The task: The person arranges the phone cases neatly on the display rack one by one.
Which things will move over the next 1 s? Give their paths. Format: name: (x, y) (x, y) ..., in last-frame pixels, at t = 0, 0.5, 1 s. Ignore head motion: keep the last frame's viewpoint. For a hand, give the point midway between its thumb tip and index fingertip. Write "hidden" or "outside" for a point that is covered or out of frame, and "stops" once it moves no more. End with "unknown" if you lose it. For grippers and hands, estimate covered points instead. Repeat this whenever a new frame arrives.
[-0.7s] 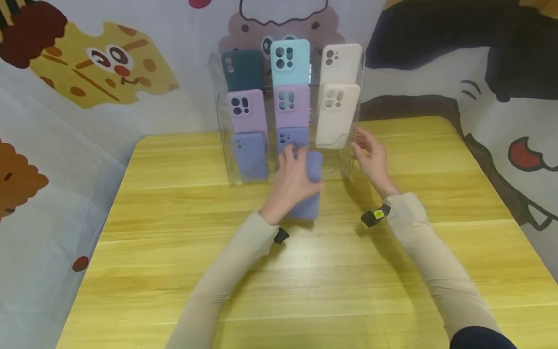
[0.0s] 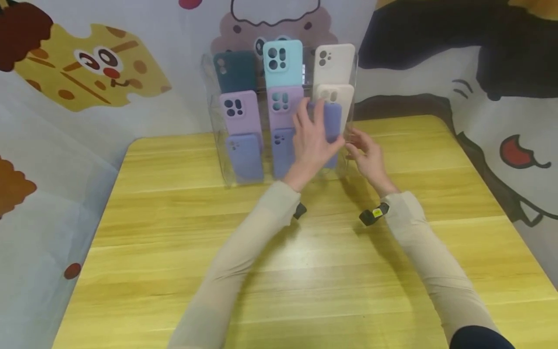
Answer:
periwinkle blue phone case: (326, 135) (330, 139) (329, 149)
left hand: (335, 117) (340, 124) (339, 134)

